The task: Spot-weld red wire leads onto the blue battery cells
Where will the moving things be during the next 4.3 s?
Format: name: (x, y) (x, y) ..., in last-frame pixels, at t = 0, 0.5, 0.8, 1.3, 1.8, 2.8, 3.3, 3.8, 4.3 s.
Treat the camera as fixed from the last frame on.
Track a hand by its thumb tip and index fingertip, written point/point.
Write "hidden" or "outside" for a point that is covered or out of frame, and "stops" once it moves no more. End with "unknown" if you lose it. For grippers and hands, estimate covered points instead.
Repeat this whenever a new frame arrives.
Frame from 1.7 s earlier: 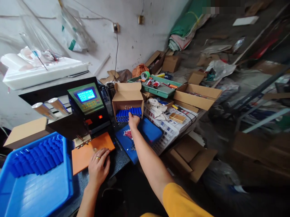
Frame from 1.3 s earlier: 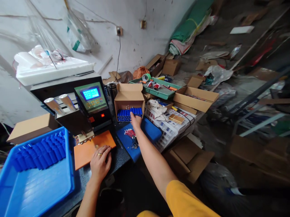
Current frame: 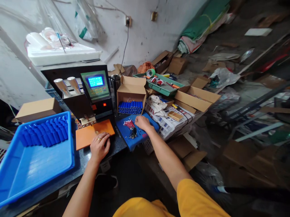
red and black wire lead: hidden (133, 121) (126, 123) (106, 136) (96, 141) (90, 132) (90, 132) (97, 128) (94, 124)
blue battery cell: hidden hidden hidden hidden hidden (43, 139) (48, 137) (87, 131) (90, 129)
left hand: (108, 139)/(111, 135) (108, 139)/(111, 135) (110, 137)/(110, 135) (107, 138)/(108, 137) (96, 143)/(98, 145) (47, 137)/(40, 140) (57, 134)/(53, 137) (93, 130)/(92, 129) (95, 129)/(94, 127)
right hand: (137, 121)/(135, 121) (134, 120)/(134, 121) (127, 121)/(128, 121) (106, 135)/(108, 134) (95, 142)/(98, 142) (92, 128)/(95, 129) (93, 127)/(96, 129) (97, 124)/(99, 126) (94, 123)/(94, 125)

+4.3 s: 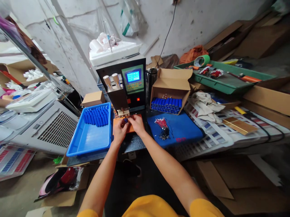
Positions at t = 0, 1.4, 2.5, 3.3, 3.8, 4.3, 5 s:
red and black wire lead: (127, 118) (128, 130) (129, 131) (129, 133) (129, 132) (132, 121) (128, 118)
blue battery cell: (124, 122) (122, 132) (119, 133) (118, 135) (120, 134) (122, 122) (125, 122)
left hand: (128, 123)/(127, 121) (129, 131)/(129, 130) (128, 131)/(125, 135) (128, 131)/(127, 134) (129, 131)/(127, 134) (124, 122)/(123, 121) (129, 122)/(127, 118)
right hand: (127, 117)/(127, 118) (129, 127)/(130, 128) (130, 127)/(130, 130) (128, 131)/(130, 134) (128, 131)/(130, 133) (133, 119)/(134, 121) (128, 117)/(128, 119)

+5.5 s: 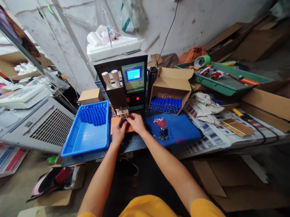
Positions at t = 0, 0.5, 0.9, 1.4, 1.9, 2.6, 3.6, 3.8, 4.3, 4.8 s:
red and black wire lead: (126, 118) (126, 117) (127, 117) (127, 121) (128, 122) (128, 125) (131, 123) (132, 122) (130, 120) (127, 118)
left hand: (127, 121)/(126, 117) (126, 121)/(126, 118) (126, 121)/(126, 118) (126, 122)/(126, 118) (122, 128)/(123, 128) (127, 127)/(127, 127) (128, 128)/(128, 121) (127, 126)/(127, 120) (126, 122)/(127, 120) (126, 122)/(126, 118)
right hand: (126, 117)/(126, 118) (126, 117)/(126, 118) (126, 117)/(126, 118) (128, 120)/(129, 122) (128, 120)/(131, 123) (127, 124)/(129, 125) (132, 121)/(133, 123) (132, 120)/(133, 122) (130, 118)/(132, 121) (126, 117)/(127, 119)

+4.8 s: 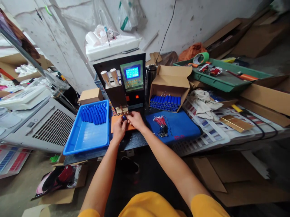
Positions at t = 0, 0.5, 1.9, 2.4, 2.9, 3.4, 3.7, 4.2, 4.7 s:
red and black wire lead: (126, 116) (126, 116) (126, 117) (132, 123) (144, 123) hidden hidden hidden hidden
blue battery cell: (124, 119) (124, 119) (124, 119) (126, 122) (140, 117) (169, 100) (164, 98) (164, 101) hidden
left hand: (126, 120)/(126, 117) (125, 120)/(127, 118) (125, 120)/(126, 117) (128, 123)/(129, 119) (140, 124)/(143, 119) (141, 126)/(142, 123) stops
right hand: (126, 115)/(127, 117) (125, 115)/(125, 116) (125, 115)/(126, 117) (134, 122)/(133, 123) (144, 121)/(144, 123) (165, 103)/(164, 102) (164, 101)/(162, 101) (163, 105)/(162, 104) (164, 119)/(166, 121)

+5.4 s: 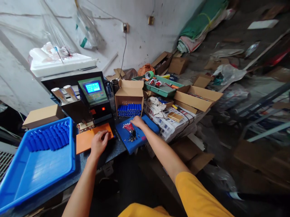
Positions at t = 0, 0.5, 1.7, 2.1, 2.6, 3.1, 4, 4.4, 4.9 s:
red and black wire lead: hidden hidden (105, 134) (104, 140) (98, 144) (96, 144) (105, 142) (104, 139) (97, 128)
blue battery cell: hidden hidden hidden hidden hidden hidden (40, 144) (88, 134) (90, 132)
left hand: (108, 133)/(108, 132) (108, 133)/(109, 132) (103, 140)/(104, 136) (103, 144)/(104, 142) (97, 144)/(99, 146) (95, 146)/(95, 150) (52, 144)/(46, 138) (93, 134)/(93, 132) (95, 132)/(95, 130)

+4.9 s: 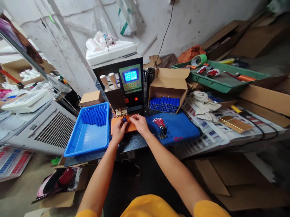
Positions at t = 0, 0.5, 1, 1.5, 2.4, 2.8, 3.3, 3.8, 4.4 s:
red and black wire lead: (130, 119) (126, 117) (126, 117) (126, 117) (127, 119) (128, 122) (125, 125) (126, 125) (130, 120)
left hand: (127, 122)/(127, 119) (126, 122)/(127, 119) (126, 122)/(127, 120) (126, 122)/(127, 120) (122, 121)/(123, 118) (125, 130)/(126, 132) (124, 126)/(124, 128) (123, 127)/(126, 124) (125, 123)/(124, 120)
right hand: (130, 117)/(130, 120) (124, 116)/(125, 118) (124, 116)/(124, 118) (124, 116)/(125, 118) (125, 118)/(130, 122) (126, 118)/(130, 122) (124, 125)/(125, 126) (127, 123)/(128, 125) (131, 118)/(133, 121)

